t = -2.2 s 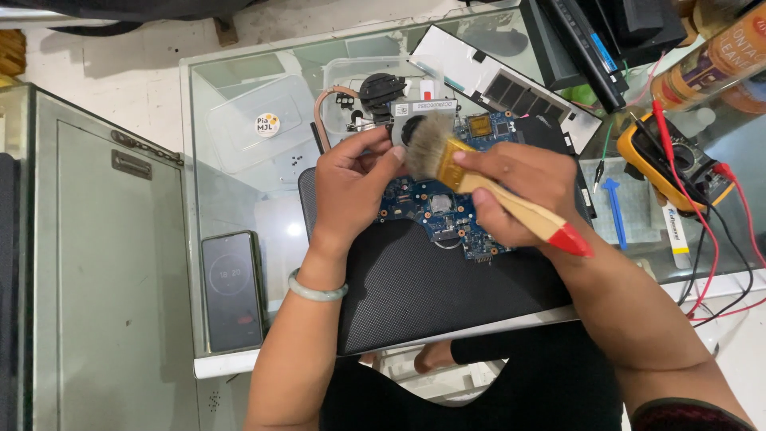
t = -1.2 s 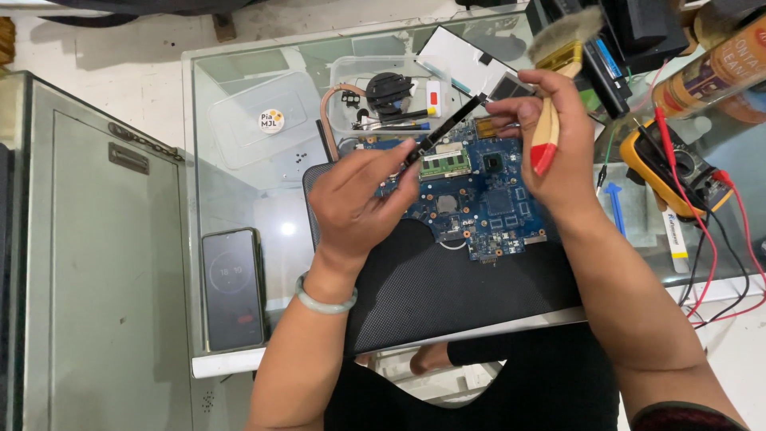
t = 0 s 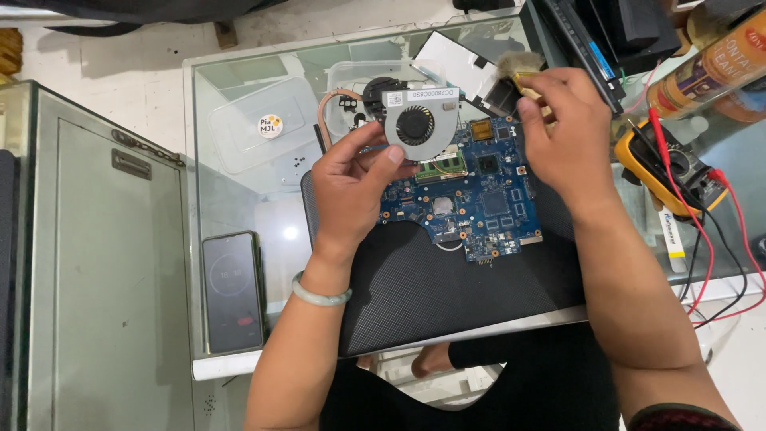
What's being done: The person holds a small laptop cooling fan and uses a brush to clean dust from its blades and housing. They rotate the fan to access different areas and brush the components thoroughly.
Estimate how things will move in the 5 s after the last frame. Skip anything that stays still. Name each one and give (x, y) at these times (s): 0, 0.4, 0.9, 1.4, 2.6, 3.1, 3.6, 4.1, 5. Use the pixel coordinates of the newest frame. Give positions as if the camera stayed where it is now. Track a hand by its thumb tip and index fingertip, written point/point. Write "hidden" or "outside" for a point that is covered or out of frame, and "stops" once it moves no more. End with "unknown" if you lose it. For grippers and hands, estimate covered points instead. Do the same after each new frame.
laptop cooling fan: (420, 123) (452, 153) (452, 178) (446, 178) (280, 99) (269, 111) (274, 109) (282, 109) (288, 108)
wooden paintbrush with red tip: (527, 81) (501, 103) stops
left hand: (396, 155)/(386, 126) (440, 182)/(428, 144) (435, 178)/(420, 135) (429, 173)/(418, 149) (275, 120)/(255, 106) (268, 133)/(244, 122) (270, 128)/(247, 116) (278, 128)/(256, 113) (281, 128)/(260, 113)
right hand: (526, 95)/(523, 78) (469, 158)/(461, 118) (466, 177)/(447, 149) (463, 189)/(437, 172) (513, 106)/(512, 69) (468, 131)/(459, 120) (431, 115)/(423, 114) (407, 120)/(411, 116) (415, 104)/(409, 101)

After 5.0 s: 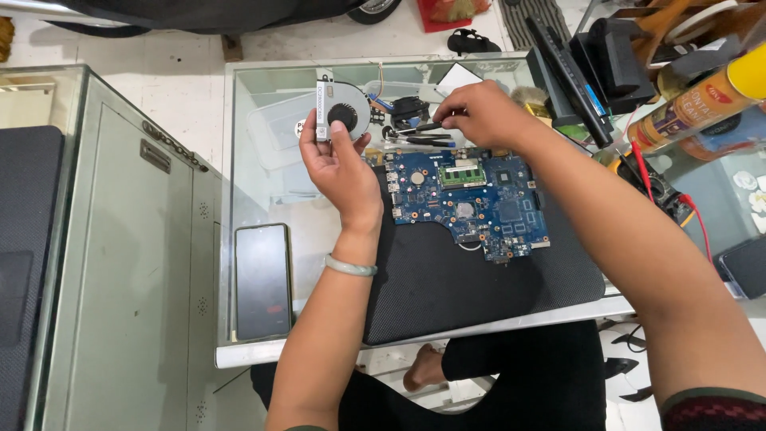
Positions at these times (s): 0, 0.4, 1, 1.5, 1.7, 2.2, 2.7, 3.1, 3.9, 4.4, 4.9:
thin black tweezers: (425, 127) (437, 115) (440, 122) (428, 116) (426, 117) (424, 110) (458, 88) (451, 103) (431, 114) stops
right hand: (442, 121)/(438, 118) (463, 106)/(448, 114) (460, 115)/(444, 121) (463, 109)/(441, 112) (442, 139)/(437, 141) (449, 100)/(439, 102) (485, 67)/(482, 68) (474, 79)/(469, 74) (587, 222)/(576, 199) (578, 227)/(568, 208) (600, 215)/(601, 193)

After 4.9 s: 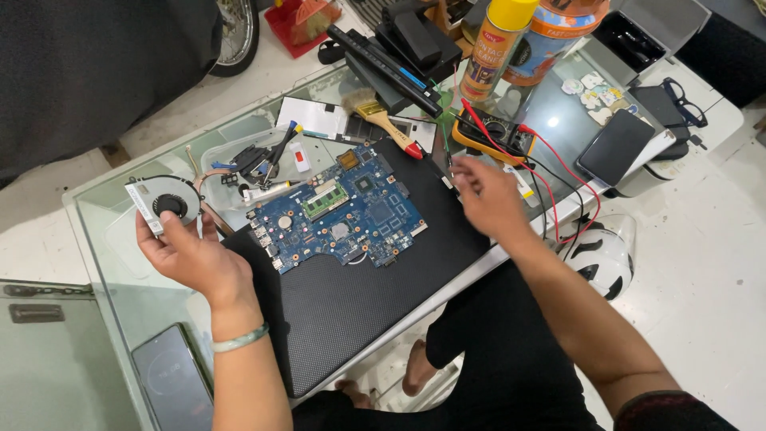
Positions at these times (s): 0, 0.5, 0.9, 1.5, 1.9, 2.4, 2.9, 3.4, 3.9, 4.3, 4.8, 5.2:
laptop cooling fan: (165, 204) (171, 203) (170, 202) (173, 201) (176, 198) (243, 184) (281, 196) (269, 205) (278, 211) (280, 218) (287, 221) (290, 223)
yellow multimeter with leads: (492, 134) (492, 126) (528, 111) (538, 118) stops
flat metal pry tool: hidden hidden (475, 134) (475, 134) (458, 118) (431, 90) (283, 167) (294, 192) (298, 203) (302, 209) (306, 204) (311, 203)
left hand: (164, 218)/(143, 211) (170, 216)/(149, 210) (169, 215)/(146, 210) (171, 216)/(151, 208) (174, 212)/(151, 209) (253, 196)/(225, 176) (275, 202)/(264, 183) (278, 206)/(276, 191) (279, 209)/(284, 199) (287, 211)/(292, 203) (299, 220)/(290, 199) (305, 226)/(297, 199)
right hand: (459, 178)/(453, 159) (495, 155)/(498, 100) (533, 136)/(538, 92) (494, 136)/(496, 123) (473, 141)/(483, 132) (442, 94)/(439, 92) (291, 167)/(286, 164) (301, 188)/(297, 186) (301, 197)/(300, 198) (305, 203)/(305, 209) (304, 201)/(310, 197) (308, 206)/(319, 206)

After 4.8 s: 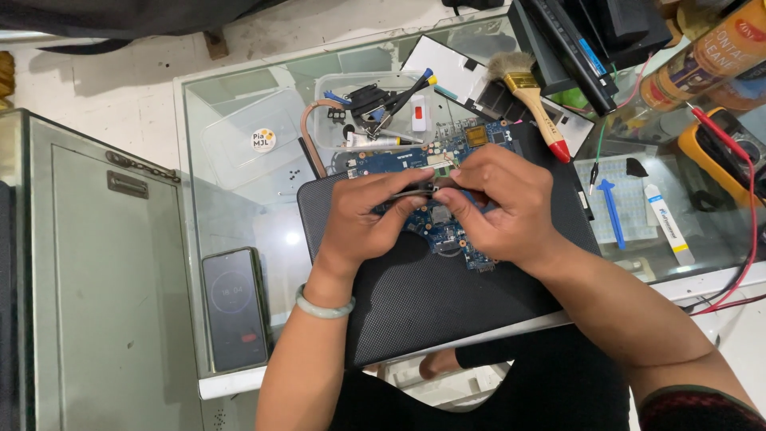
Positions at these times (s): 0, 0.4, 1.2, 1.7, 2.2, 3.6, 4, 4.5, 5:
laptop cooling fan: (409, 194) (411, 197) (426, 217) (426, 229) (423, 236) (382, 171) (375, 160) (403, 169) (397, 173)
flat metal pry tool: (442, 183) (445, 183) (445, 189) (445, 196) (445, 205) (469, 149) (419, 200) (430, 191) (436, 193)
left hand: (422, 197)/(424, 171) (427, 207)/(429, 172) (414, 193)/(454, 196) (413, 199)/(467, 212) (412, 205)/(462, 225) (339, 155)/(381, 111) (335, 154)/(368, 130) (377, 184)/(382, 164) (383, 201)/(377, 138)
right hand: (442, 181)/(449, 177) (443, 187)/(453, 190) (440, 192)/(453, 191) (440, 203)/(452, 196) (439, 210)/(450, 205) (485, 155)/(477, 151) (434, 205)/(428, 194) (440, 197)/(446, 182) (437, 197)/(440, 191)

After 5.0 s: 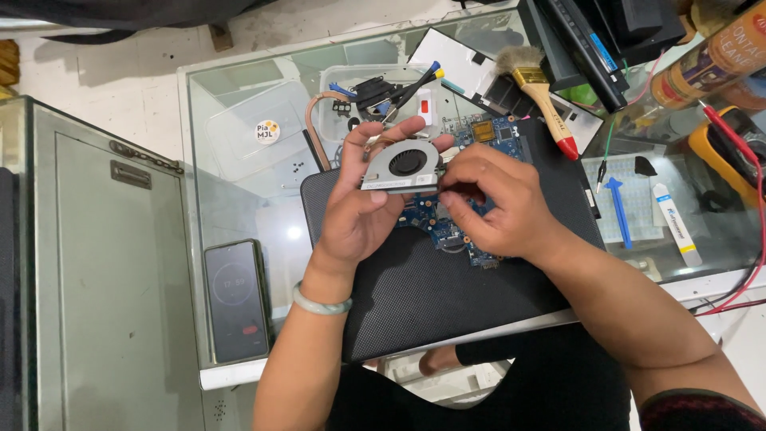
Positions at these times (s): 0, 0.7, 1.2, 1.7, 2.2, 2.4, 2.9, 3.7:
laptop cooling fan: (402, 166) (397, 172) (392, 182) (394, 184) (392, 179) (394, 182) (403, 170) (406, 159)
flat metal pry tool: (440, 188) (433, 191) (429, 202) (429, 203) (426, 198) (425, 205) (473, 164) (440, 151)
left hand: (387, 194)/(382, 130) (388, 199)/(392, 129) (385, 212)/(393, 134) (394, 212)/(396, 136) (395, 207)/(388, 133) (399, 216)/(388, 131) (427, 200)/(374, 115) (419, 187)/(363, 97)
right hand: (442, 192)/(445, 186) (443, 198)/(440, 182) (443, 208)/(439, 198) (437, 212)/(438, 203) (433, 208)/(437, 204) (431, 214)/(437, 209) (445, 174)/(437, 172) (428, 185)/(429, 151)

